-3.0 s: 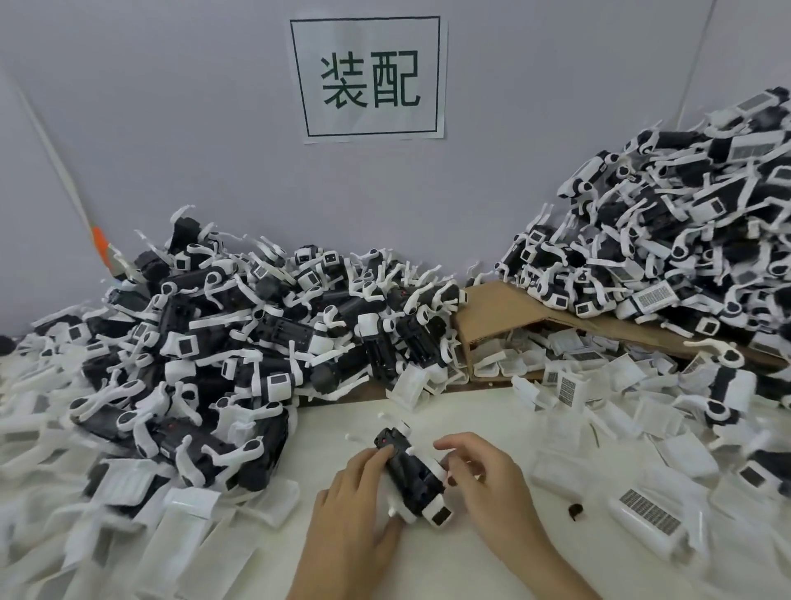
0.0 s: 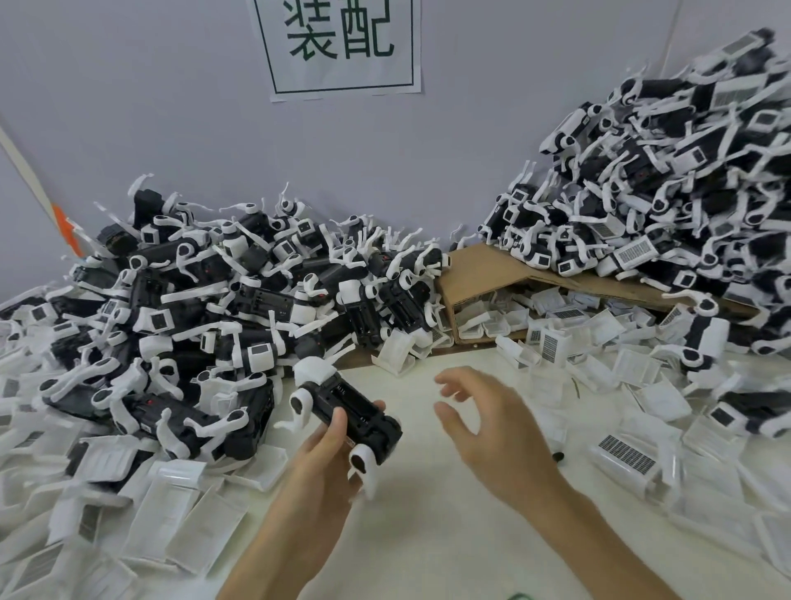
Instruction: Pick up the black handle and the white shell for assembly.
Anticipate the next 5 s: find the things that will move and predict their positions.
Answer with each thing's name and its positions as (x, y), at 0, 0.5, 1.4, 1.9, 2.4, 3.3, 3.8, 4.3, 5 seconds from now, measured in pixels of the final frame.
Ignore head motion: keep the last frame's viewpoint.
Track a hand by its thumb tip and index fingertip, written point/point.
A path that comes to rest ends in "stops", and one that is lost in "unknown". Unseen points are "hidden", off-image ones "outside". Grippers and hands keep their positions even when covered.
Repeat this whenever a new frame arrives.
black and white toy body (handle): (350, 412) (355, 418) (380, 422) (384, 419) (384, 424) (399, 422) (402, 420) (407, 427) (388, 432)
white shell with grille pattern: (550, 428) (514, 400) (401, 407) (403, 400) (397, 412) (405, 411) (405, 420) (410, 434) (391, 445)
left hand: (349, 407)/(379, 403) (348, 412)/(384, 413) (392, 431)/(409, 406) (396, 439)/(409, 407) (396, 444)/(408, 411) (380, 427)/(408, 418) (417, 461)/(422, 416) (417, 460)/(415, 402) (416, 460)/(407, 412)
right hand: (432, 405)/(430, 383) (497, 407)/(491, 376) (406, 420)/(420, 416) (416, 405)/(413, 391) (408, 415)/(403, 405) (400, 417)/(385, 421) (398, 433)/(397, 425) (409, 412)/(394, 415) (393, 440)/(393, 424)

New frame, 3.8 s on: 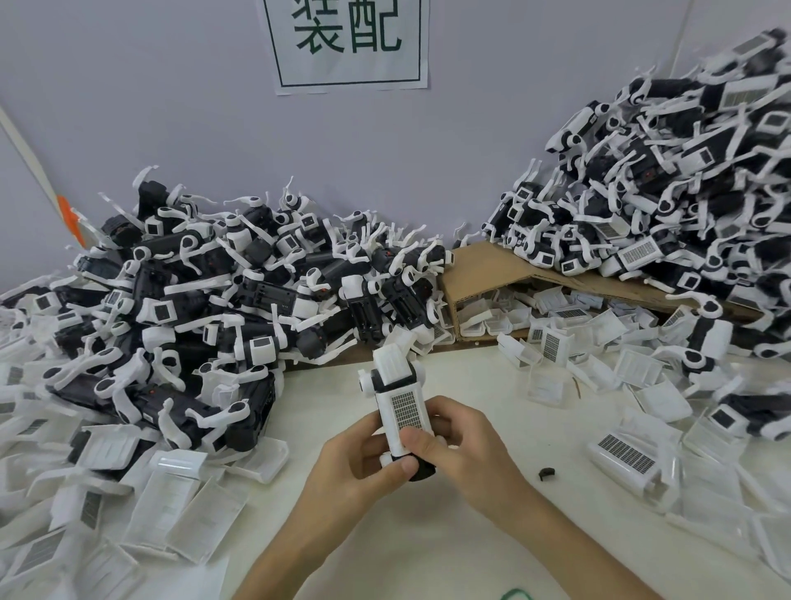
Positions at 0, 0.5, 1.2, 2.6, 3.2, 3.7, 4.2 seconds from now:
black and white toy body (handle): (403, 414) (408, 421) (389, 425) (393, 454) (435, 399) outside (695, 34)
white shell with grille pattern: (405, 414) (410, 429) (392, 439) (397, 450) (439, 388) outside (695, 29)
left hand: (417, 455)/(423, 412) (417, 455)/(416, 398) (416, 454)/(407, 408) (392, 452)/(395, 439) (308, 394)/(342, 389) unknown
right hand: (398, 427)/(397, 420) (410, 407)/(394, 410) (393, 434)/(394, 419) (405, 425)/(408, 398) (458, 413)/(446, 412) (591, 103)/(621, 75) (421, 331)/(437, 285)

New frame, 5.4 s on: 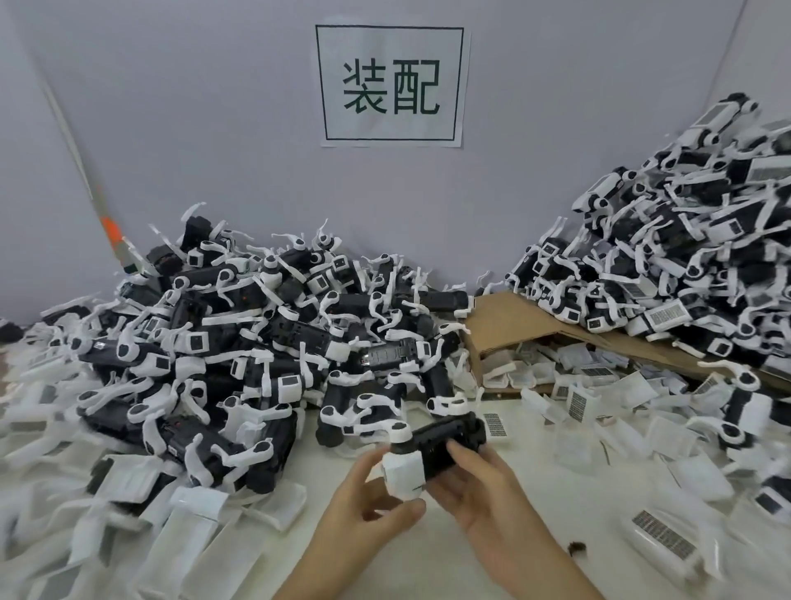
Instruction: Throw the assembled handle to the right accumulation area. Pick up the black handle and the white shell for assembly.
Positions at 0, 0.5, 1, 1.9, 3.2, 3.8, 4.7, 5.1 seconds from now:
black and white toy body (handle): (433, 450) (346, 431) (360, 441) (393, 462) (400, 463) (396, 462) (380, 473) (386, 469)
white shell with grille pattern: hidden (411, 467) (445, 481) (439, 471) (421, 460) (407, 457) (390, 472) (395, 471)
left hand: (427, 509)/(408, 454) (331, 435)/(367, 432) (377, 470)/(367, 455) (406, 487)/(395, 456) (410, 487)/(396, 444) (410, 475)/(401, 452) (400, 485)/(404, 455) (401, 496)/(399, 471)
right hand: (443, 449)/(431, 428) (422, 481)/(424, 423) (447, 479)/(435, 468) (444, 490)/(415, 449) (419, 465)/(423, 443) (429, 459)/(410, 443) (401, 485)/(401, 443) (402, 479)/(396, 463)

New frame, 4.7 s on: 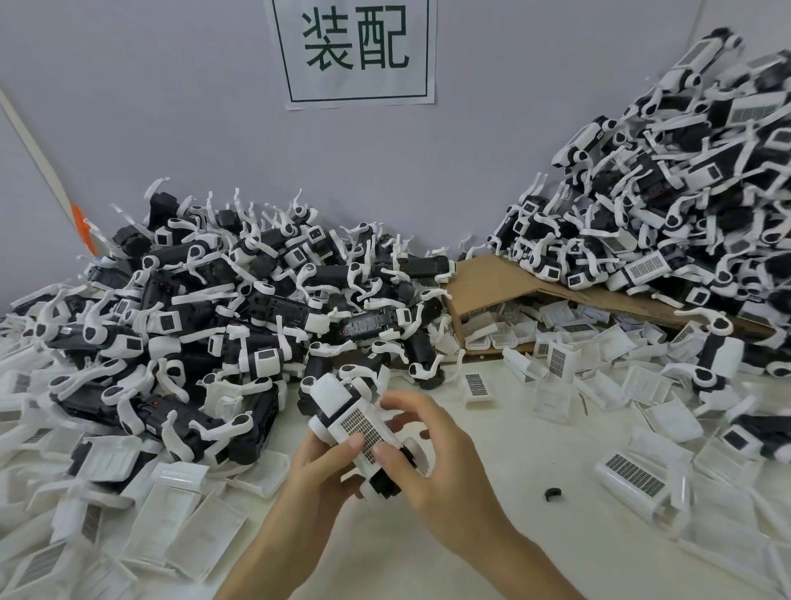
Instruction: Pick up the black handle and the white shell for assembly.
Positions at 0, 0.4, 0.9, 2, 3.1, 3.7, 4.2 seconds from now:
black and white toy body (handle): (358, 435) (366, 432) (371, 435) (390, 437) (386, 447) (380, 456) (366, 428)
white shell with grille pattern: (365, 433) (372, 433) (376, 441) (377, 450) (377, 459) (377, 450) (364, 414)
left hand: (373, 444)/(380, 417) (377, 455)/(377, 433) (385, 443)/(368, 402) (391, 456)/(378, 417) (400, 480)/(386, 443) (378, 445)/(386, 473) (333, 435)/(357, 428)
right hand: (376, 445)/(374, 405) (377, 440)/(371, 425) (394, 439)/(398, 371) (379, 462)/(391, 411) (376, 455)/(391, 414) (397, 431)/(397, 400) (403, 440)/(381, 396)

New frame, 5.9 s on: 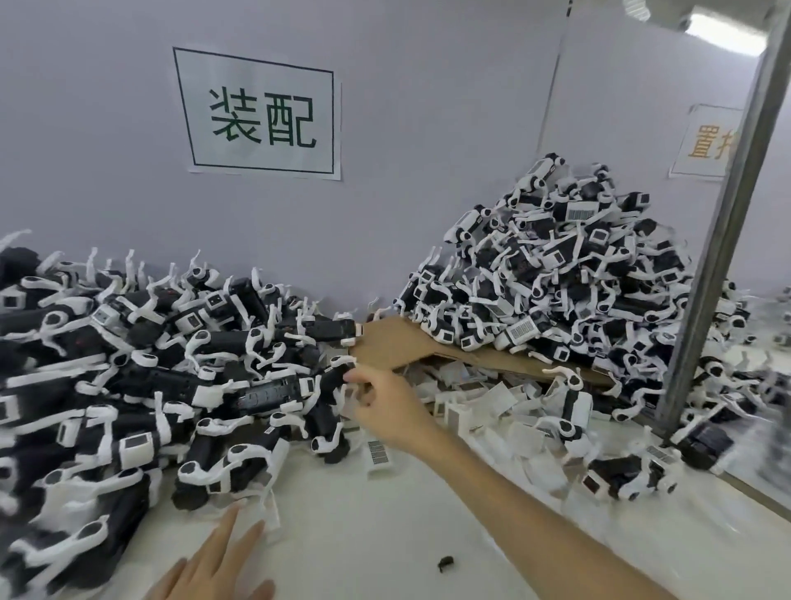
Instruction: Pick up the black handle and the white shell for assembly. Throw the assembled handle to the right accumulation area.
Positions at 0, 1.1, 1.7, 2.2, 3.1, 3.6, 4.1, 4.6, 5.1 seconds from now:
black and white toy body (handle): (325, 421) (334, 495) (299, 496) (129, 537) (146, 527) (185, 518) (221, 510) stops
white shell with grille pattern: (260, 511) (260, 511) (260, 511) (254, 537) (264, 501) (261, 498) (255, 509) (237, 518) (227, 521)
left hand: (287, 532)/(244, 493) (271, 567)/(261, 506) (254, 524)/(293, 510) (125, 500)/(172, 495) (197, 509)/(193, 499) unknown
right hand: (342, 410)/(338, 379) (367, 418)/(361, 427) (351, 449)/(342, 459) (257, 546)/(247, 505) (270, 515)/(287, 473) (282, 487)/(260, 514) (275, 494)/(249, 520) (265, 498)/(281, 558) (248, 518)/(251, 511)

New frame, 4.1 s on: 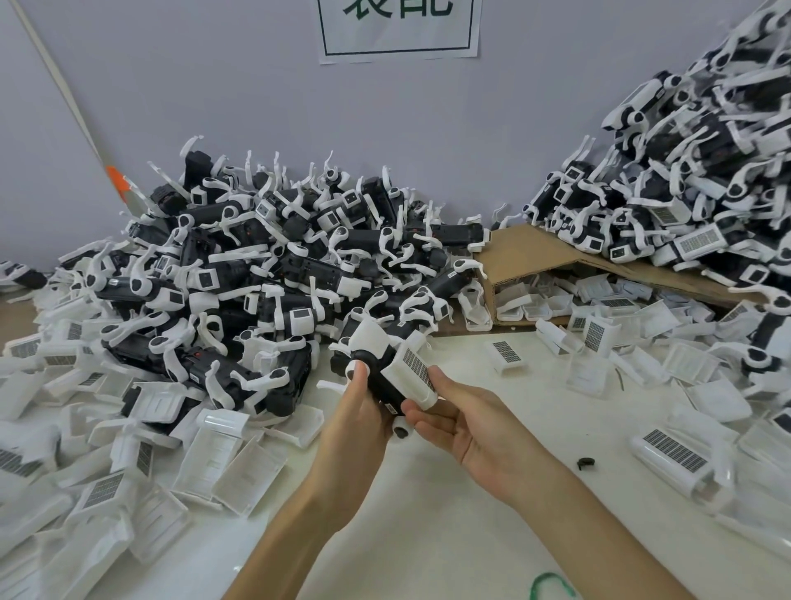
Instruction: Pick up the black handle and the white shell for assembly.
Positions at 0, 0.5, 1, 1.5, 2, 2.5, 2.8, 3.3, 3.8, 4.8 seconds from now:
black and white toy body (handle): (381, 371) (384, 372) (382, 376) (383, 385) (399, 388) (408, 411) (404, 401) (399, 401) (407, 387) (414, 374)
white shell with grille pattern: (412, 374) (400, 377) (393, 379) (391, 386) (391, 417) (391, 434) (381, 426) (378, 427) (398, 412) (428, 385)
left hand: (369, 363)/(409, 367) (422, 401)/(422, 389) (412, 400)/(410, 372) (409, 399)/(417, 382) (403, 410)/(413, 374) (412, 432)/(415, 408) (393, 425)/(411, 371) (392, 424)/(409, 374) (416, 408)/(412, 378) (406, 381)/(398, 365)
right hand: (424, 367)/(402, 385) (416, 369)/(431, 420) (403, 381)/(402, 379) (403, 389)/(392, 375) (403, 412)/(403, 344) (395, 436)/(393, 377) (389, 425)/(391, 352) (387, 409)/(393, 337) (425, 373)/(406, 352) (454, 344)/(436, 354)

